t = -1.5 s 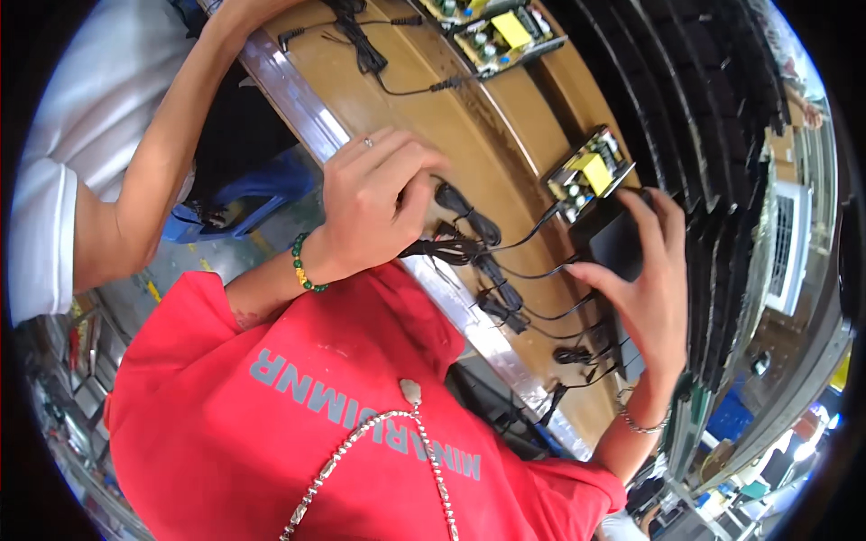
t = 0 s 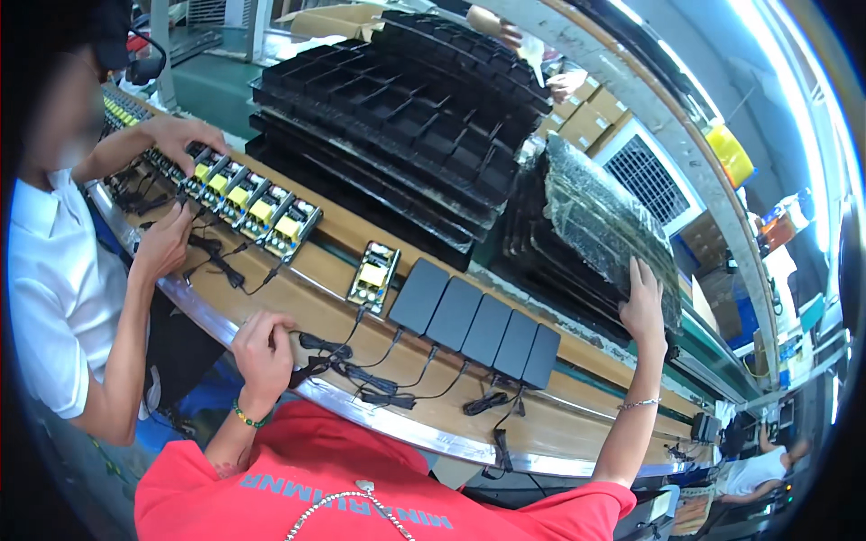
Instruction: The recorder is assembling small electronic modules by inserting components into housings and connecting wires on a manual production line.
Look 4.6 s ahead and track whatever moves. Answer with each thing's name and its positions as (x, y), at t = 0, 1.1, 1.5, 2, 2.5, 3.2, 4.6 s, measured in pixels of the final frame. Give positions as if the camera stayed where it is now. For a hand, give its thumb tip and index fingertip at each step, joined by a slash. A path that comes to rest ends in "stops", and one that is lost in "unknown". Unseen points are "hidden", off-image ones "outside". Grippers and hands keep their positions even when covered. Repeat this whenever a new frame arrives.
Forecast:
clear plastic sheet: (606, 223) outside outside outside (651, 42) hidden hidden
black housing cover: hidden hidden hidden hidden hidden (490, 251) (420, 283)

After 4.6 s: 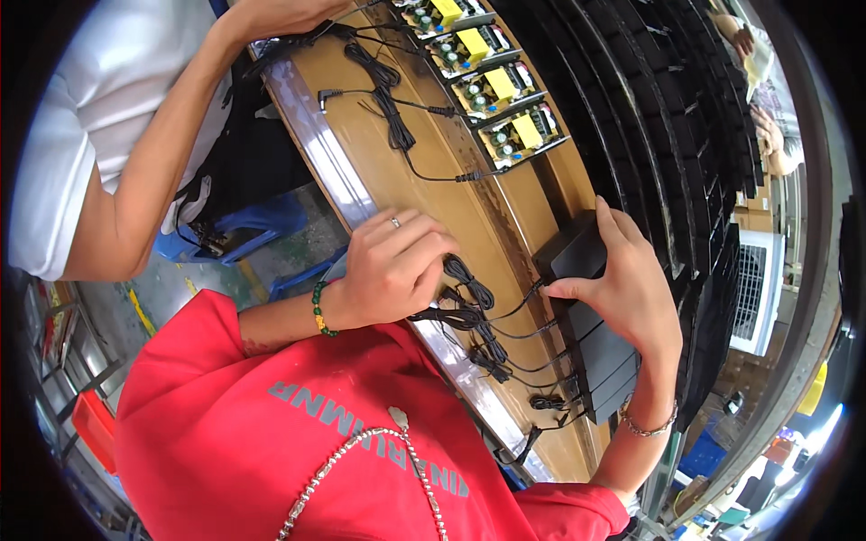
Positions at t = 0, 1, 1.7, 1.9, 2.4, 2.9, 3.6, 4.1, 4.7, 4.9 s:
black housing cover: (574, 254) (599, 327) (619, 478) stops
circuit board in housing base: (522, 134) (522, 134) (605, 356) (613, 377) (613, 377) (613, 377) (596, 373) (600, 376) (596, 373) (600, 380)
circuit board in housing base: (495, 88) (495, 88) (588, 314) (597, 337) stops
circuit board in housing base: (468, 47) (462, 34) (586, 291) (598, 315) stops
circuit board in housing base: (441, 14) hidden (584, 260) (591, 282) stops
circuit board in housing base: hidden hidden (579, 214) (576, 237) stops
black housing cover: hidden hidden (688, 364) (702, 368) (612, 407) (614, 401) (625, 348) (624, 350) (622, 353) (626, 359)
bundled black cable: (387, 105) (387, 105) (528, 357) (548, 390) hidden hidden (492, 340) (496, 351) (501, 356) (503, 372)
left hand: (432, 251)/(442, 251) (471, 18)/outside (570, 287)/(586, 240) (541, 373)/(565, 357) (524, 393)/(540, 375) (534, 391)/(541, 377) (553, 391)/(532, 391) (549, 398)/(536, 399) (562, 382)/(552, 374) (569, 376)/(550, 388)
right hand: (558, 290)/(605, 200) (583, 343)/(602, 315) (691, 344)/(704, 357) (682, 378)/(708, 400) (573, 418)/(605, 407) (575, 400)/(617, 377) (593, 348)/(631, 331) (593, 348)/(630, 334) stops

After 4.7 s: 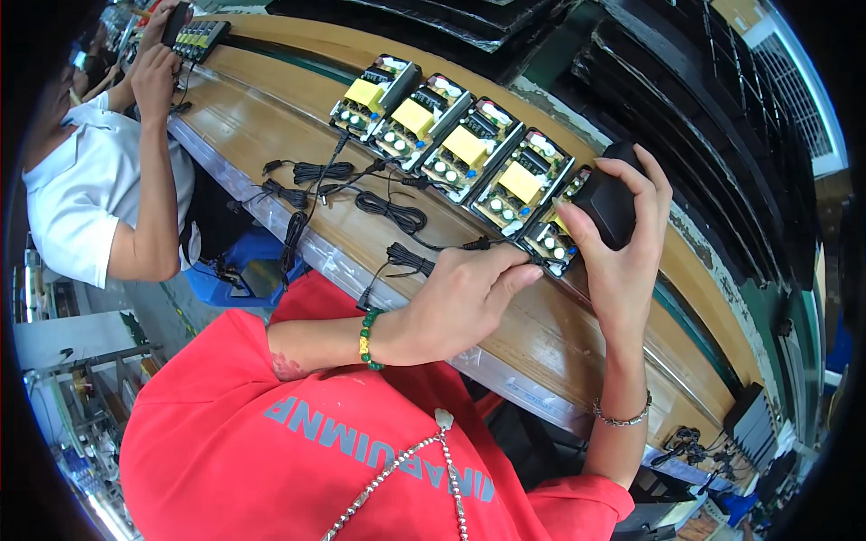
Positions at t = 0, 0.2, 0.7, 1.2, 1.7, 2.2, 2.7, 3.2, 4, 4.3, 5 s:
circuit board in housing base: (556, 234) (571, 243) (561, 243) (588, 269) stops
circuit board in housing base: (522, 183) (522, 183) (522, 183) (560, 215) (551, 227) (553, 228) (553, 235) stops
circuit board in housing base: (468, 149) (468, 149) (468, 149) (468, 149) (468, 149) (468, 149) (468, 149) (468, 149) (519, 181) stops
black housing cover: (610, 197) (622, 203) (601, 202) (630, 187) (592, 165) (594, 163) (592, 168) (596, 163) (582, 161) stops
bundled black cable: (409, 260) (424, 280) hidden hidden hidden (481, 315) stops
bundled black cable: (391, 211) (391, 211) (391, 211) (434, 230) (421, 251) (415, 241) (423, 269) hidden hidden (460, 279) (460, 279)
bundled black cable: (323, 170) (323, 170) (323, 170) (323, 170) (323, 170) (323, 170) (323, 170) (323, 170) (454, 260) (485, 238) (471, 288)
left hand: (535, 275)/(522, 270) (544, 264)/(533, 292) (533, 253)/(527, 292) (512, 285)/(516, 263) (537, 279)/(533, 295) (538, 260)/(530, 273) (539, 250)/(533, 282) (481, 243)/(462, 234) (491, 224)/(506, 272) (492, 222)/(498, 252) (490, 213)/(493, 255)
right hand: (561, 211)/(603, 169) (565, 213)/(610, 172) (552, 210)/(599, 174) (584, 204)/(623, 157) (551, 195)/(578, 138) (550, 197)/(577, 140) (550, 193)/(578, 140) (551, 182)/(574, 127) (539, 180)/(570, 127) (539, 183)/(569, 130) (537, 187)/(568, 134)

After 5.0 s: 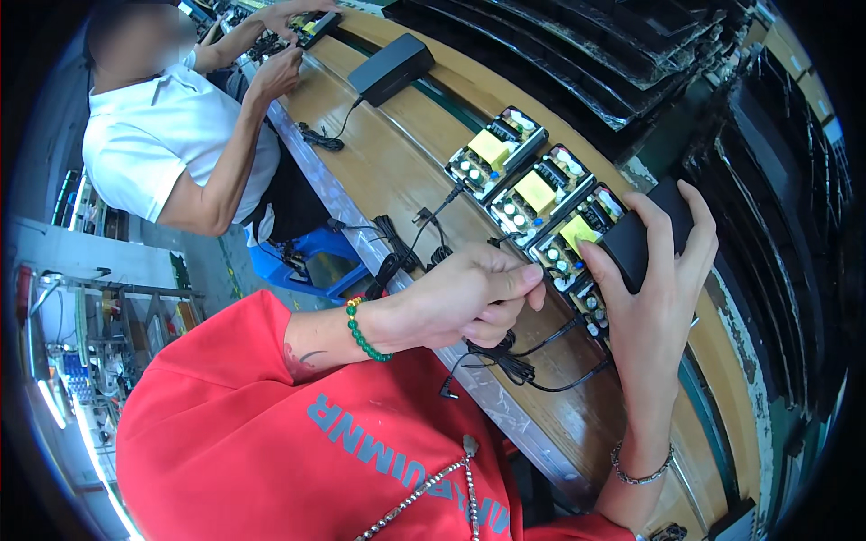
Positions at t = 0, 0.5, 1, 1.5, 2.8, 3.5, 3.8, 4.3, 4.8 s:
circuit board in housing base: (576, 238) (573, 237) (572, 236) (572, 237) (545, 252) stops
black housing cover: (641, 237) (637, 233) (639, 233) (636, 239) (583, 164) stops
bundled black cable: (438, 257) (438, 257) (438, 257) (438, 257) (477, 257) (484, 287) (472, 288) stops
left hand: (541, 265)/(533, 308) (534, 266)/(524, 306) (537, 260)/(529, 307) (541, 266)/(530, 306) (509, 265)/(507, 271) (507, 252)/(505, 247) (510, 240)/(505, 257) (506, 231)/(502, 267) (504, 229)/(499, 262)
right hand: (594, 249)/(635, 200) (593, 249)/(630, 200) (592, 249)/(630, 200) (597, 245)/(632, 197) (556, 188)/(587, 151) unknown

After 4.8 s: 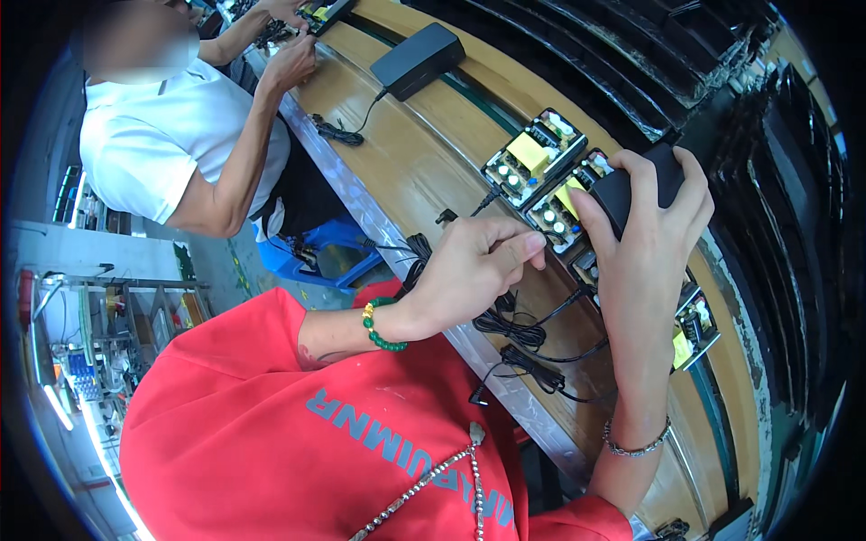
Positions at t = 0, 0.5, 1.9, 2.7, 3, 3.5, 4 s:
circuit board in housing base: (568, 204) (568, 205) (589, 218) stops
black housing cover: (633, 189) (636, 189) (687, 353) (681, 355) (688, 354) stops
black housing cover: hidden hidden hidden hidden hidden (811, 250) (808, 365)
bundled black cable: (505, 300) (490, 307) (442, 277) stops
left hand: (539, 237)/(531, 268) (545, 226)/(534, 267) (481, 182)/(499, 149) (398, 192)/(411, 173) (410, 190)/(423, 174) (401, 179)/(415, 164) (414, 197)/(429, 181)
right hand: (584, 195)/(620, 162) (585, 194)/(621, 161) (648, 372)/(715, 315) (651, 398)/(727, 300) (796, 275)/(829, 269) (795, 262)/(831, 286) unknown

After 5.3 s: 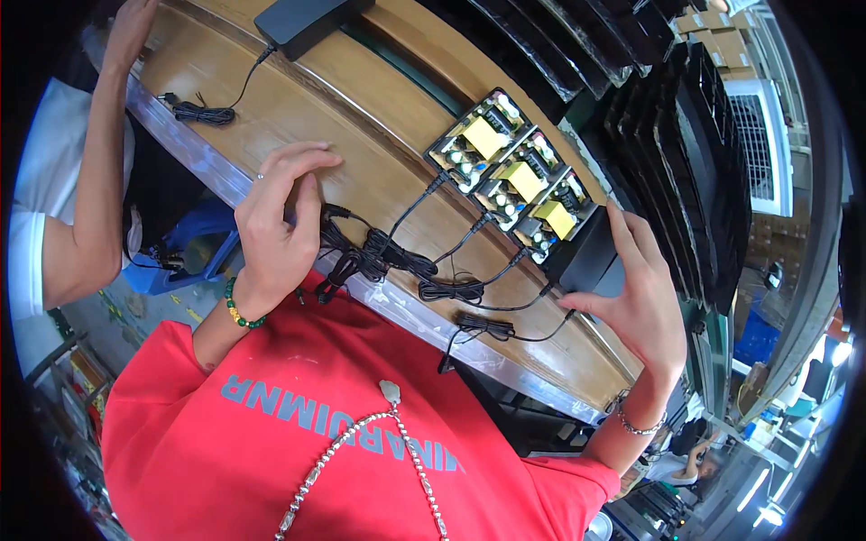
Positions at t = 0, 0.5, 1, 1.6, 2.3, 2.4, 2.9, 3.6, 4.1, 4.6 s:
black housing cover: hidden hidden hidden (721, 232) (554, 226) (554, 220) (567, 224) (589, 239) (573, 235) (556, 232)
left hand: (304, 178)/(328, 159) (304, 180)/(326, 165) (307, 173)/(331, 159) (312, 176)/(332, 165) (318, 181)/(339, 168) (319, 180)/(340, 167) (320, 184)/(344, 169) (318, 189)/(343, 175) (318, 188)/(344, 173) (314, 188)/(335, 180)
right hand: (571, 301)/(611, 201) (572, 298)/(614, 205) (581, 268)/(631, 189) (700, 257)/(732, 276) (527, 288)/(546, 215) (535, 270)/(576, 178) (548, 271)/(597, 164) (557, 283)/(627, 185) (549, 284)/(607, 184) (650, 211)/(695, 193)

